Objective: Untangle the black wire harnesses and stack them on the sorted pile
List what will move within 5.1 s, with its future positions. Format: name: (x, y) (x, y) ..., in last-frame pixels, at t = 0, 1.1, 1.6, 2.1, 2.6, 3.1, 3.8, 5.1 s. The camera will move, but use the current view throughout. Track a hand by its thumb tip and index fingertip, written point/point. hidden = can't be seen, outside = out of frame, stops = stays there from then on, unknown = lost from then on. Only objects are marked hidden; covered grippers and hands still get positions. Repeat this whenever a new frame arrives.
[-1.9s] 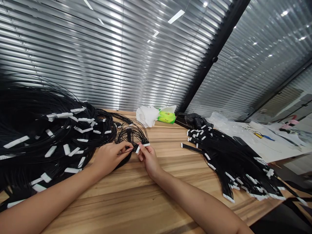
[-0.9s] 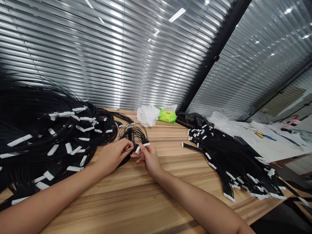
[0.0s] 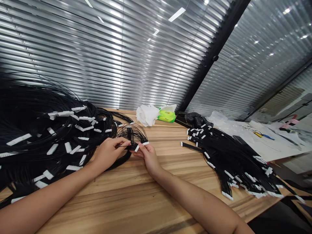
black wire harness with white connectors: (130, 136) (130, 135) (129, 135) (129, 135) (129, 135) (129, 136) (129, 138) (123, 140)
left hand: (129, 142)/(130, 144) (134, 153)/(134, 148) (130, 144)/(130, 142) (131, 151)/(134, 150) (133, 148)/(132, 149) (132, 148)/(125, 154) (111, 125)/(109, 138) (134, 177)/(139, 185)

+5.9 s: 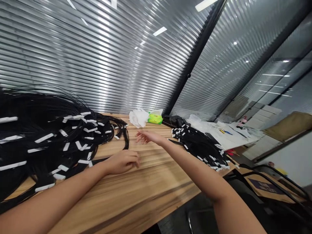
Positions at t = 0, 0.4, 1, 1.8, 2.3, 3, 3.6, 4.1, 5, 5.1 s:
black wire harness with white connectors: (176, 143) (181, 143) (193, 121) (139, 136) (136, 136) (131, 131) (130, 134) (131, 135) stops
left hand: (132, 162)/(139, 168) (135, 159)/(138, 164) (135, 160)/(138, 164) (133, 144)/(132, 144) (129, 143)/(128, 145) (129, 136)/(126, 131) (131, 140)/(128, 133) (133, 142)/(131, 134) (138, 140)/(136, 137) (140, 142)/(131, 135)
right hand: (138, 129)/(136, 137) (177, 146)/(176, 141) (192, 116)/(193, 115) (163, 119)/(160, 124) (161, 128)/(158, 128) (133, 146)/(128, 156) (132, 148)/(129, 160) (132, 150)/(132, 159) (135, 149)/(130, 158) (135, 144)/(128, 152)

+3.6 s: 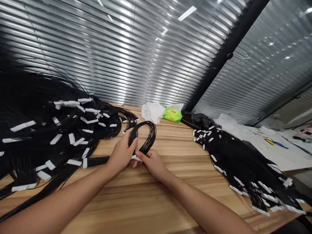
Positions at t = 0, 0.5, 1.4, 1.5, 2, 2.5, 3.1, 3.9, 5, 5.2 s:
black wire harness with white connectors: (136, 131) (138, 133) (137, 135) (137, 135) (135, 134) (140, 137) (141, 135) (137, 131) (143, 136) (145, 133)
left hand: (137, 138)/(135, 129) (139, 142)/(138, 131) (145, 142)/(144, 135) (148, 144)/(138, 131) (137, 137)/(135, 126) (142, 139)/(142, 126) (140, 135)/(141, 124) unknown
right hand: (135, 151)/(131, 165) (135, 155)/(134, 165) (138, 154)/(131, 165) (140, 146)/(130, 155) (135, 156)/(128, 159) (139, 164)/(128, 164) (136, 164)/(125, 169) (138, 160)/(128, 161) (144, 146)/(137, 148) (143, 150)/(135, 150)

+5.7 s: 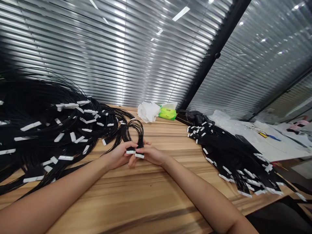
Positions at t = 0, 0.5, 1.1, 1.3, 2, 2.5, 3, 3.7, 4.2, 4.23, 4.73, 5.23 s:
black wire harness with white connectors: (128, 129) (125, 128) (125, 128) (124, 127) (124, 128) (123, 127) (134, 121) (140, 123) (133, 122) (133, 122) (125, 123) (124, 123)
left hand: (138, 145)/(147, 144) (135, 137)/(143, 132) (139, 139)/(144, 138) (138, 138)/(143, 139) (139, 139)/(142, 136) (139, 139)/(144, 139) (137, 133)/(136, 137) (122, 127)/(120, 133) (124, 126)/(127, 127) (123, 126)/(126, 127) (125, 128)/(125, 127) (136, 136)/(135, 137)
right hand: (137, 150)/(128, 156) (136, 143)/(132, 151) (136, 144)/(134, 151) (135, 145)/(133, 152) (134, 145)/(131, 151) (134, 145)/(129, 156) (143, 137)/(138, 144) (148, 135)/(145, 141) (145, 137)/(141, 144) (145, 137)/(141, 145) (145, 141)/(142, 152) (146, 150)/(138, 157)

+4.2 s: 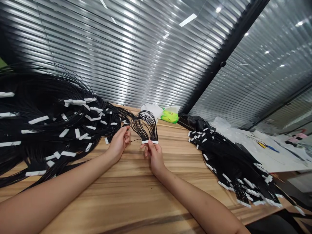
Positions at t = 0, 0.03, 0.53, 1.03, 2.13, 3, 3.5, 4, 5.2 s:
black wire harness with white connectors: (137, 122) (138, 122) (130, 123) (129, 123) (136, 123) (136, 122) (127, 127) (127, 127) (142, 122)
left hand: (128, 126)/(130, 127) (128, 125)/(130, 127) (129, 128)/(129, 127) (140, 136)/(138, 138) (137, 132)/(140, 131) (133, 136)/(136, 128) (138, 140)/(142, 139) unknown
right hand: (149, 139)/(144, 145) (149, 139)/(144, 146) (149, 143)/(145, 154) (150, 151)/(141, 158) (152, 140)/(147, 152) (152, 138)/(149, 143) (146, 143)/(140, 152) (146, 144)/(139, 153) (151, 139)/(145, 145)

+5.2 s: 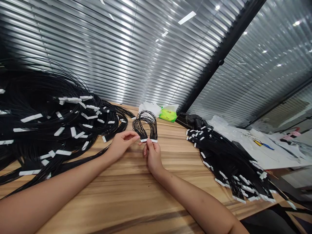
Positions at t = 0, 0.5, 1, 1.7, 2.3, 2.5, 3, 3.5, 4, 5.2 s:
black wire harness with white connectors: (139, 120) (137, 119) (137, 120) (139, 120) (140, 121) (138, 120) (135, 119) (134, 119) (128, 123) (123, 123)
left hand: (141, 137)/(139, 138) (137, 135)/(136, 140) (137, 136)/(136, 140) (138, 135)/(137, 137) (127, 128)/(126, 128) (130, 128)/(127, 126) (134, 133)/(131, 128) (135, 134)/(134, 123) (137, 135)/(136, 129) unknown
right hand: (149, 137)/(143, 144) (146, 138)/(140, 144) (145, 139)/(139, 145) (147, 137)/(141, 143) (148, 136)/(143, 143) (149, 136)/(144, 143) (145, 140)/(141, 145) (146, 137)/(144, 142) (147, 139)/(149, 145) (141, 142)/(135, 151)

